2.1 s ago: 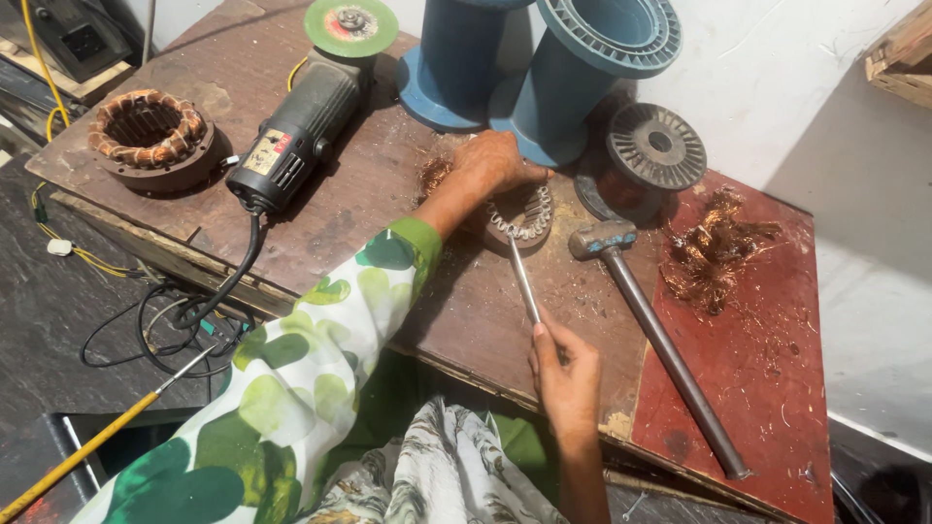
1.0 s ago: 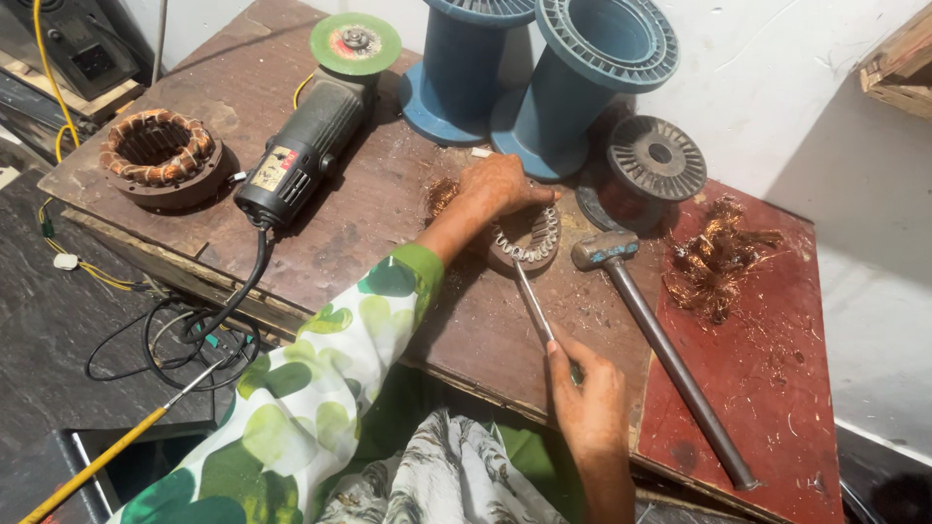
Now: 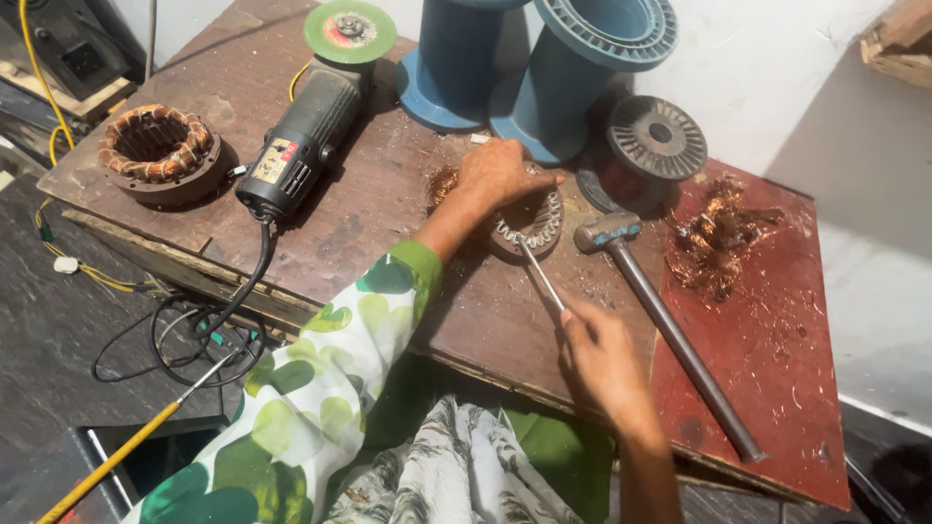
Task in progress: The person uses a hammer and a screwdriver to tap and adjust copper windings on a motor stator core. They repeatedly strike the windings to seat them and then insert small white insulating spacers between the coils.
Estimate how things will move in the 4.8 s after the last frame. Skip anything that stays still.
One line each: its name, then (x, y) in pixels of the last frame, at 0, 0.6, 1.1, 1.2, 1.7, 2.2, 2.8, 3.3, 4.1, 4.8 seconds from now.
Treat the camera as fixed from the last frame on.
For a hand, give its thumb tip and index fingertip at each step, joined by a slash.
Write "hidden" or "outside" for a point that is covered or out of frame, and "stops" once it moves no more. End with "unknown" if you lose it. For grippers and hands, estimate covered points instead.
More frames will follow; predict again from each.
bare stator core with white slot insulation: (524, 223) (515, 198) (514, 196) (515, 197) (515, 194) (518, 195) stops
green-handled screwdriver: (562, 309) (585, 228) (598, 176) (595, 178) (587, 178) (587, 186) (589, 190) (589, 190) (573, 181) (580, 175)
metal hammer: (666, 320) (666, 320) (666, 320) (666, 320) (666, 320) (666, 320) (666, 320) (666, 320) (661, 315) (734, 267)
left hand: (559, 182)/(517, 172) (552, 203)/(557, 189) (538, 215)/(547, 203) (535, 213)/(543, 199) (531, 212)/(540, 196) (531, 216)/(541, 199) (529, 215)/(542, 200) (534, 222)/(544, 206) stops
right hand: (564, 311)/(557, 287) (590, 208)/(603, 195) (592, 154)/(608, 143) (593, 152)/(608, 133) (587, 149)/(607, 125) (593, 158)/(612, 139) (595, 156)/(617, 145) (590, 153)/(613, 149) (606, 261)/(630, 249) (725, 215)/(704, 220)

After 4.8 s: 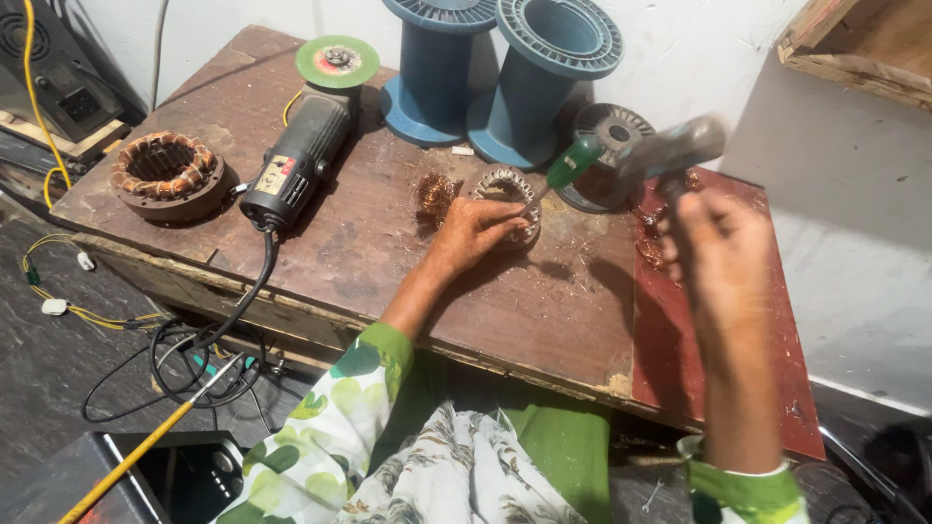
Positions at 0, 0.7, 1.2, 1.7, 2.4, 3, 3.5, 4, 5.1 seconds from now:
green-handled screwdriver: (555, 180) (556, 189) (549, 191) (549, 197) (543, 190) (548, 197) (544, 205) (534, 202) (528, 204)
metal hammer: (695, 240) (714, 207) (684, 226) (713, 236) (675, 237) (722, 229) (761, 221) (706, 234) (649, 254)
left hand: (519, 226)/(525, 209) (519, 227)/(527, 211) (517, 229)/(522, 213) (512, 235)/(518, 216) (507, 227)/(515, 210) (505, 229)/(518, 212) (505, 232)/(516, 214) (498, 230)/(508, 212) (494, 229)/(504, 209)
right hand: (685, 201)/(668, 208) (691, 149)/(709, 97) (682, 162)/(674, 158) (709, 186)/(699, 171) (657, 176)/(662, 170) (718, 202)/(719, 177) (762, 202)/(757, 177) (679, 204)/(663, 210) (628, 211)/(639, 183)

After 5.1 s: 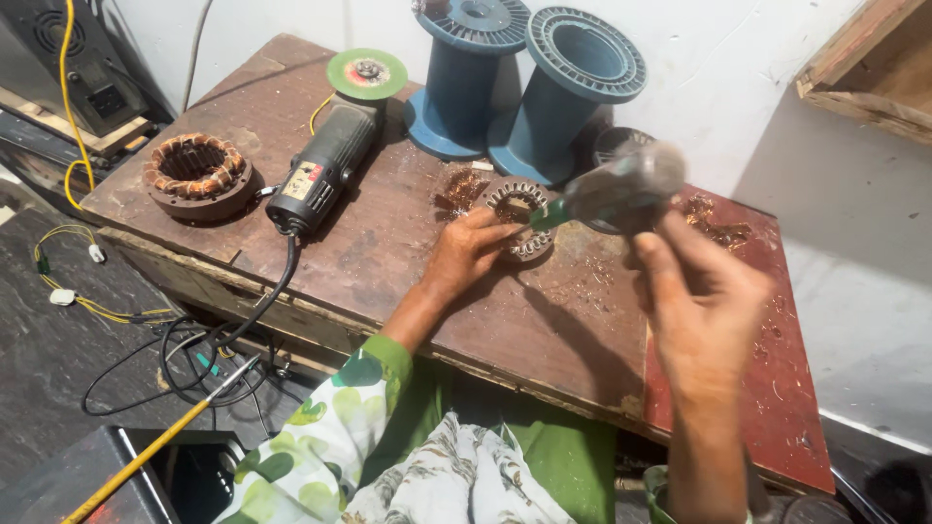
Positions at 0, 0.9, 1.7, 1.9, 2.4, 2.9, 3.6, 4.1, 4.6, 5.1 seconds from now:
bare stator core with white slot insulation: (518, 220) (515, 212) (513, 206) (512, 207) (514, 207) (513, 205) (509, 203) (507, 202) (507, 197) (508, 195)
green-handled screwdriver: (542, 220) (522, 210) (511, 199) (512, 198) (515, 199) (524, 197) (543, 185) (510, 192) stops
metal hammer: (677, 277) (662, 270) (637, 280) (687, 247) (651, 247) (637, 281) (665, 255) (643, 263) stops
left hand: (507, 242)/(518, 223) (498, 236)/(506, 221) (493, 220)/(499, 204) (497, 222)/(502, 210) (493, 223)/(497, 208) (490, 216)/(500, 209) (507, 214)/(529, 187) (484, 222)/(501, 201) (487, 222)/(500, 198) (496, 215)/(507, 193)
right hand: (646, 232)/(658, 205) (625, 225)/(628, 204) (595, 214)/(596, 188) (656, 220)/(663, 190) (593, 203)/(602, 179) (587, 220)/(593, 187) (652, 208)/(643, 199) (588, 209)/(598, 176) (584, 204)/(597, 169) (588, 206)/(586, 185)

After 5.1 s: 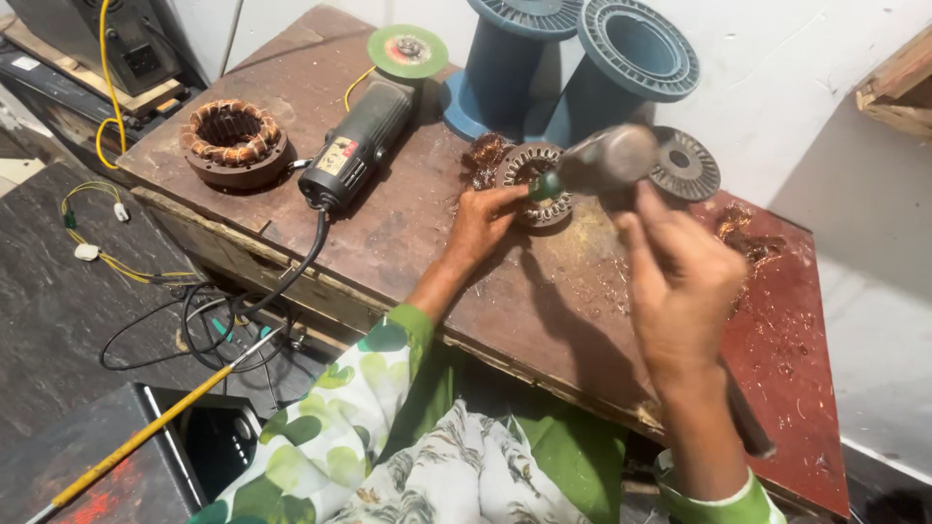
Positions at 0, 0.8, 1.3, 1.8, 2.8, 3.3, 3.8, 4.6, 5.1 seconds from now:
bare stator core with white slot insulation: (534, 186) (537, 176) (536, 168) (532, 167) (528, 172) (527, 176) stops
green-handled screwdriver: (540, 189) (542, 179) (543, 206) (533, 211) (531, 212) (547, 220) (549, 222) (549, 222) (519, 250)
metal hammer: (670, 269) (663, 279) (671, 286) (646, 277) (628, 307) (638, 304) stops
left hand: (519, 206)/(533, 185) (523, 206)/(537, 189) (522, 211)/(538, 188) (521, 216)/(534, 195) (518, 221)/(527, 199) (485, 190)/(495, 157) (481, 187)/(490, 157) (479, 187)/(488, 157) (501, 194)/(484, 153)
right hand: (623, 205)/(624, 184) (603, 223)/(616, 193) (626, 229)/(635, 207) (605, 225)/(618, 199) (569, 252)/(580, 241) (535, 223)/(547, 202) (546, 221)/(550, 202) (541, 222)/(547, 203) (580, 244)/(544, 269)

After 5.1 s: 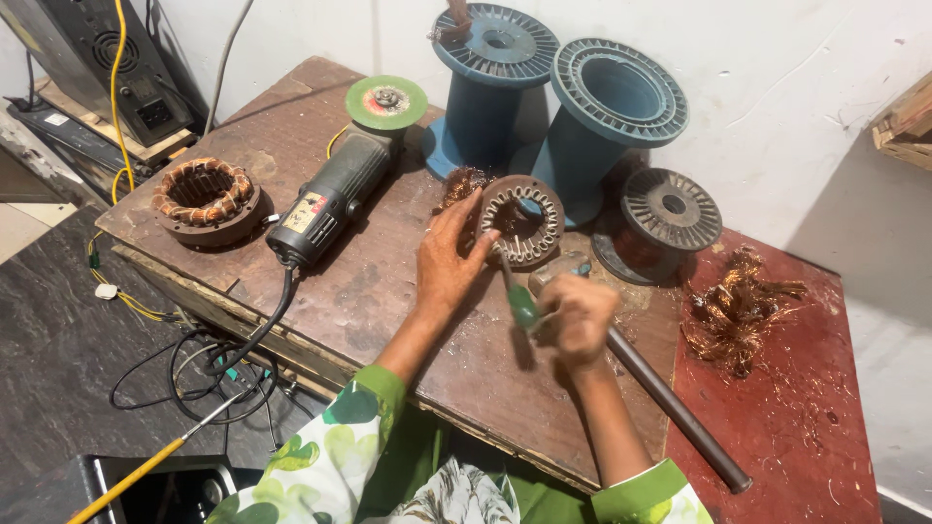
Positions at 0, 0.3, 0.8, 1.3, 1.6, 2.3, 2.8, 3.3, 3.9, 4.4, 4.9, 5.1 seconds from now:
bare stator core with white slot insulation: (520, 221) (524, 217) (525, 217) (526, 216) (525, 221) (522, 241) (518, 241) (508, 243) (518, 240) (505, 234) stops
green-handled screwdriver: (515, 294) (564, 224) (564, 224) (550, 244) (535, 294) (526, 348) (539, 344) (541, 320) (537, 322) (526, 326) stops
left hand: (496, 235)/(478, 193) (510, 264)/(514, 211) (512, 264)/(516, 226) (510, 260)/(504, 203) (509, 271)/(510, 194) (490, 254)/(497, 202) (515, 242)/(491, 212) (523, 251)/(487, 219) (549, 245)/(528, 195) (545, 218)/(517, 186) (548, 207)/(510, 192) (532, 203)/(497, 198)
right hand: (574, 292)/(540, 315) (508, 303)/(518, 323) (557, 254)/(572, 231) (563, 258)/(545, 231) (603, 254)/(550, 288) (485, 317)/(515, 333) (500, 291)/(520, 297) (525, 312)/(549, 303) (520, 309)/(537, 302) (503, 312)/(523, 296) (514, 322)/(520, 309) (508, 321)/(516, 310)

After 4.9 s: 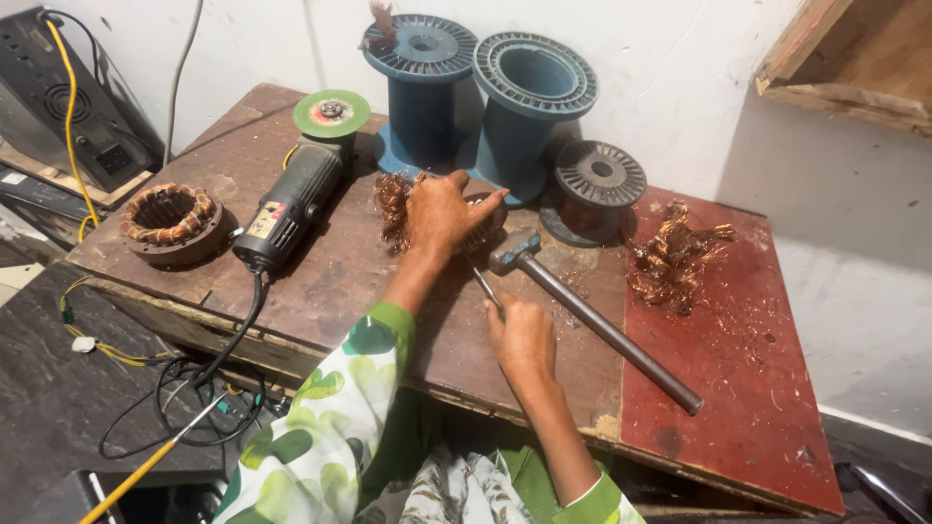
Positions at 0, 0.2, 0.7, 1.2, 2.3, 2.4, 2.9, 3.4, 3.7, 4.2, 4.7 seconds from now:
bare stator core with white slot insulation: (469, 223) (462, 224) (461, 228) (460, 228) (479, 224) (484, 225) (495, 220) (476, 222) (484, 224) (488, 221) (474, 215)
green-handled screwdriver: (498, 309) (496, 310) (493, 304) (489, 300) (498, 306) (502, 309) (525, 310) (504, 301) (509, 320) (519, 317) (556, 338)
left hand: (503, 195)/(468, 187) (488, 193)/(456, 194) (471, 195)/(450, 189) (466, 192)/(444, 190) (500, 195)/(467, 184) (512, 197)/(476, 177) (533, 202)/(493, 195) (496, 183)/(466, 187) (504, 191)/(468, 188) (512, 187)/(475, 186) (492, 177)/(468, 183)
right hand: (489, 308)/(494, 296) (483, 307)/(490, 297) (477, 312)/(481, 311) (492, 298)/(481, 308) (497, 304)/(492, 310) (493, 309)/(497, 321) (538, 314)/(537, 307) (508, 309)/(505, 313) (496, 324)/(494, 330) (509, 324)/(509, 311) (542, 346)/(541, 324)

